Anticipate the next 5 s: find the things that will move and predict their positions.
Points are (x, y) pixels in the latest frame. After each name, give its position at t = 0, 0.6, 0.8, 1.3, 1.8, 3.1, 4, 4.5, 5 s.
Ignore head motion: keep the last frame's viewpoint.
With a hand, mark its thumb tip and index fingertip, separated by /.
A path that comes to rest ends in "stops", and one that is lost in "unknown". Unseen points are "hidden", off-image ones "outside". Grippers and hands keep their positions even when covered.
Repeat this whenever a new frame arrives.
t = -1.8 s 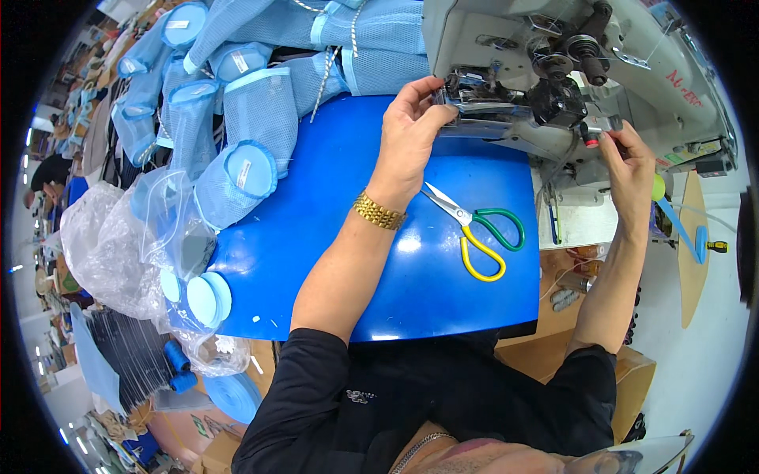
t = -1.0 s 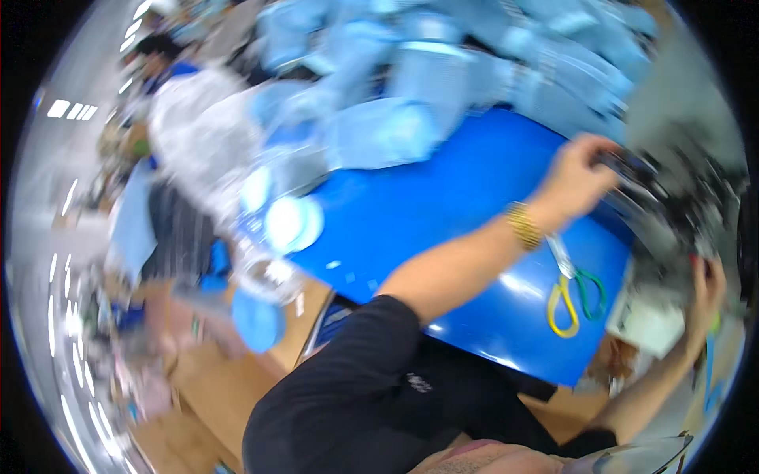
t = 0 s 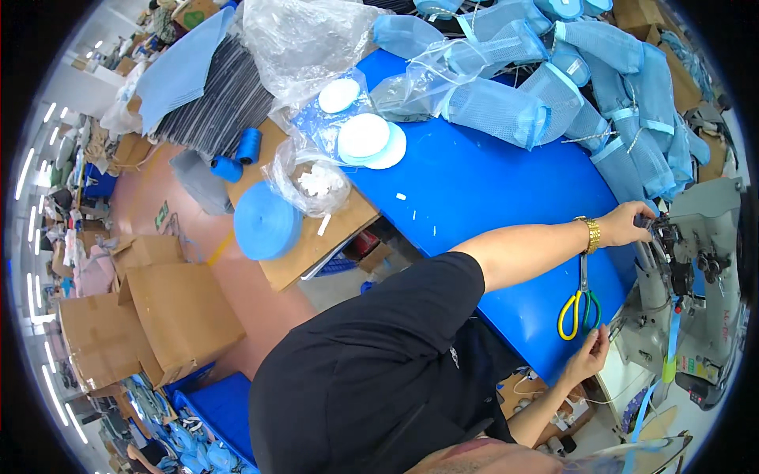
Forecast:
left hand: (647, 241)/(650, 220) (648, 235)/(651, 218) (648, 234)/(651, 216) (618, 252)/(616, 230) (475, 335)/(473, 334) (485, 251)/(481, 247) (484, 251)/(481, 248) (484, 252)/(482, 249) (391, 173)/(389, 166)

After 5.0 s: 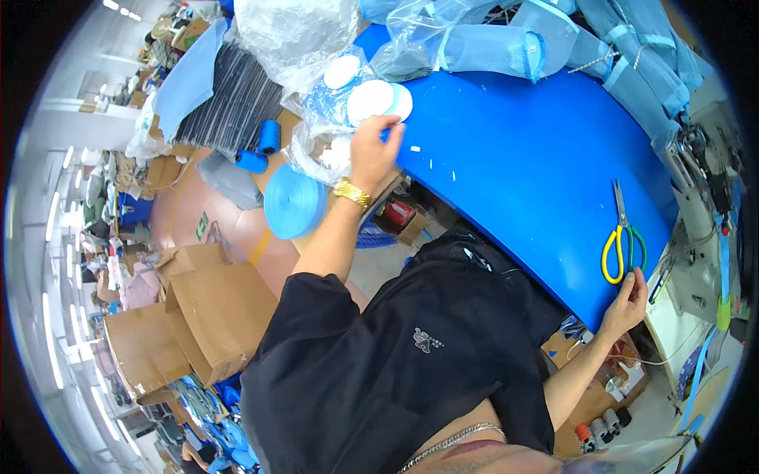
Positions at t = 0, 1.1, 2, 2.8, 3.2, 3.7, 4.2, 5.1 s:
light blue mesh drawstring bag: hidden outside hidden (594, 211) (543, 196) (542, 201) (543, 201) (534, 190)
left hand: (404, 130)/(401, 123) (516, 174)/(516, 170) (533, 202)/(532, 201) (541, 195)/(545, 173) (515, 183)/(503, 175) (515, 187)/(501, 178) (515, 186)/(501, 178) (502, 169)/(493, 151)
right hand: (631, 275)/(636, 269) (513, 460)/(514, 467) (534, 467)/outside (627, 257)/(634, 246) (643, 299)/(660, 261) unknown

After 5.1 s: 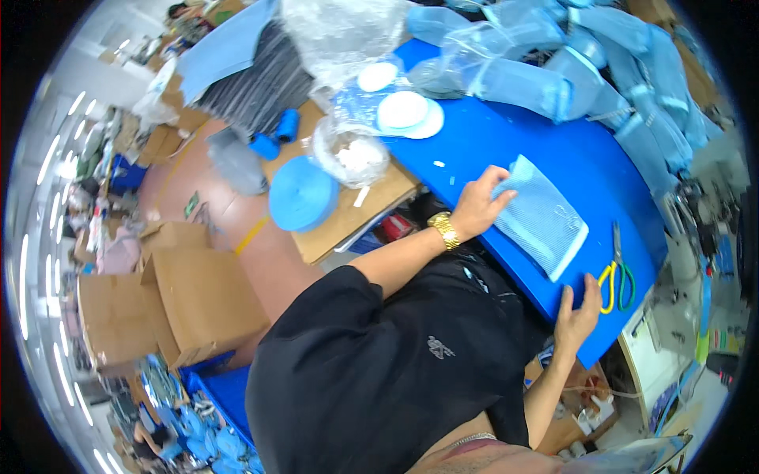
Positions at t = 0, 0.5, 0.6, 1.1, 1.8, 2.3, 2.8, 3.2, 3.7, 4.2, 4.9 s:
light blue mesh drawstring bag: (541, 219) (537, 231) (539, 228) (549, 226) (554, 232) (562, 252) (561, 247) (561, 239) (559, 241) (548, 250) (549, 223)
left hand: (515, 196)/(509, 178) (528, 211)/(526, 202) (526, 208)/(524, 200) (517, 210)/(506, 201) (524, 223)/(524, 214) (526, 238)/(519, 224) (527, 221)/(519, 218) (518, 203)/(518, 210) (515, 215)/(522, 202) (555, 226)/(573, 219) (563, 246)/(584, 228)
right hand: (569, 290)/(589, 275) (569, 267)/(581, 254) (569, 269)/(577, 257) (573, 274)/(578, 267) (578, 275)/(580, 263) (552, 295)/(582, 267) (600, 281)/(600, 268) (579, 280)/(590, 266) (584, 279)/(588, 265) (608, 265)/(617, 250) (572, 253)/(581, 235)

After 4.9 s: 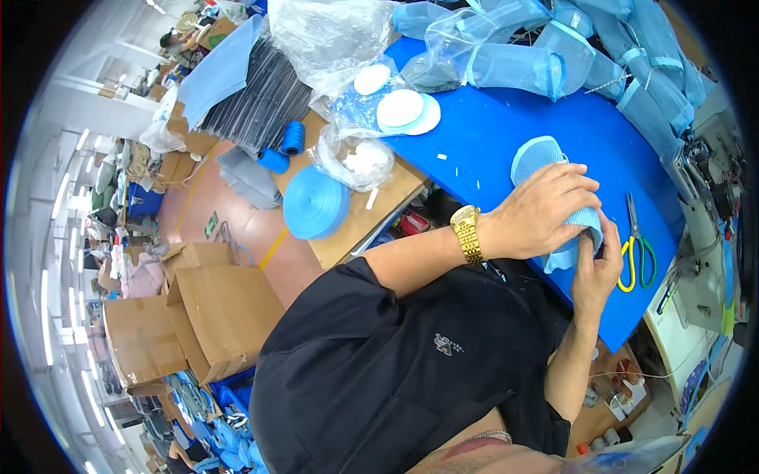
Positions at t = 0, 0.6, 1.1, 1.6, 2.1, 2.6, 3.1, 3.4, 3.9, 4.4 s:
scissors with yellow and green handles: (636, 241) (636, 241) (637, 244) (609, 266) (589, 285) (589, 283) (589, 283) (611, 262) (607, 239) (605, 248)
light blue mesh drawstring bag: (557, 204) (546, 215) (551, 227) (550, 226) (547, 231) (548, 233) (548, 231) (571, 184) (547, 193) (556, 221)
left hand: (574, 225)/(592, 204) (553, 195)/(556, 199) (565, 227)/(562, 218) (564, 228)/(563, 221) (558, 238)/(561, 231) (562, 241)/(558, 234) (562, 234)/(562, 226) (576, 194)/(591, 182) (574, 247)/(605, 203) (589, 236)/(583, 212)
right hand: (586, 233)/(593, 213) (574, 229)/(572, 218) (620, 247)/(631, 237) (587, 289)/(607, 259) (555, 307)/(581, 269) (555, 303)/(580, 264) (560, 298)/(583, 266) (582, 262)/(592, 244) (567, 248)/(595, 218) (576, 255)/(601, 228)

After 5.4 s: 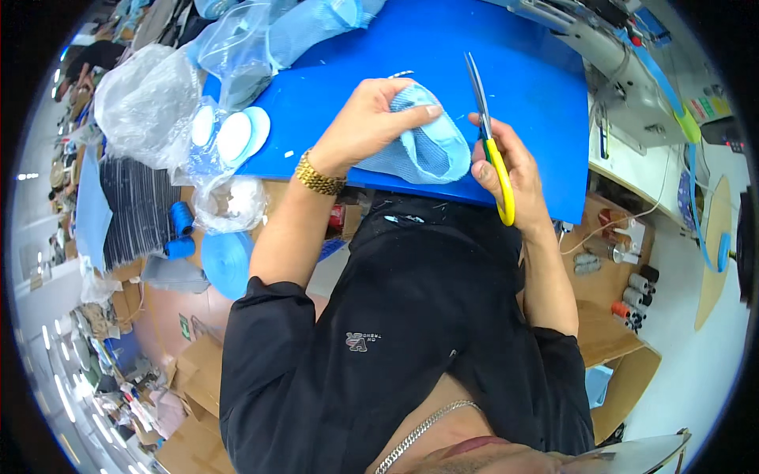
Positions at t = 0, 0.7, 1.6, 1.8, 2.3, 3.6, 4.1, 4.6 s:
scissors with yellow and green handles: (489, 139) (526, 176) (565, 115) stops
light blue mesh drawstring bag: (417, 142) (428, 135) (420, 117) (422, 119) (458, 131) (464, 126) stops
left hand: (438, 113)/(439, 117) (449, 104)/(447, 101) (442, 125)/(451, 115) (434, 134)/(438, 133) (428, 170)/(440, 162) (252, 141)/(248, 138) (250, 140)/(246, 142) (237, 133)/(232, 138)
right hand: (467, 167)/(477, 122) (508, 181)/(523, 151) (476, 151)/(484, 110) (464, 157)/(476, 119) (487, 183)/(470, 160) (469, 161)/(470, 154) stops

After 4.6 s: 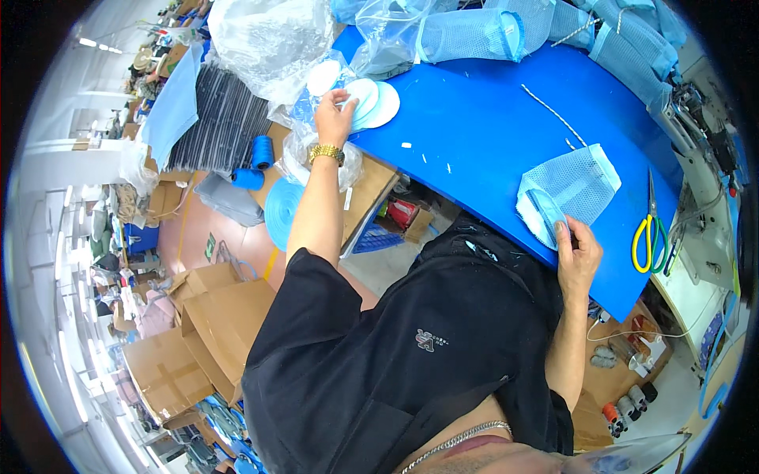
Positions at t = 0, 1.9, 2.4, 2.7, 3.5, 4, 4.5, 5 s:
light blue mesh drawstring bag: (568, 192) (572, 181) (581, 185) (576, 184) (575, 188) stops
round pale blue fabric disc: (358, 97) (539, 215) (551, 231) (545, 230) (547, 242) (548, 244) (547, 246) (547, 239)
left hand: (351, 99)/(343, 100) (528, 211)/(526, 203) (551, 204)/(553, 198) (547, 204)/(545, 198) (547, 210)/(539, 203) (549, 212)/(538, 204) (548, 215)/(538, 204) (556, 207)/(552, 193)
right hand: (559, 225)/(564, 217) (562, 217)/(561, 210) (562, 229)/(565, 226) (559, 227)/(562, 229) (557, 234)/(566, 237) (557, 233)/(568, 242) (559, 233)/(564, 231) (556, 226)/(559, 228)

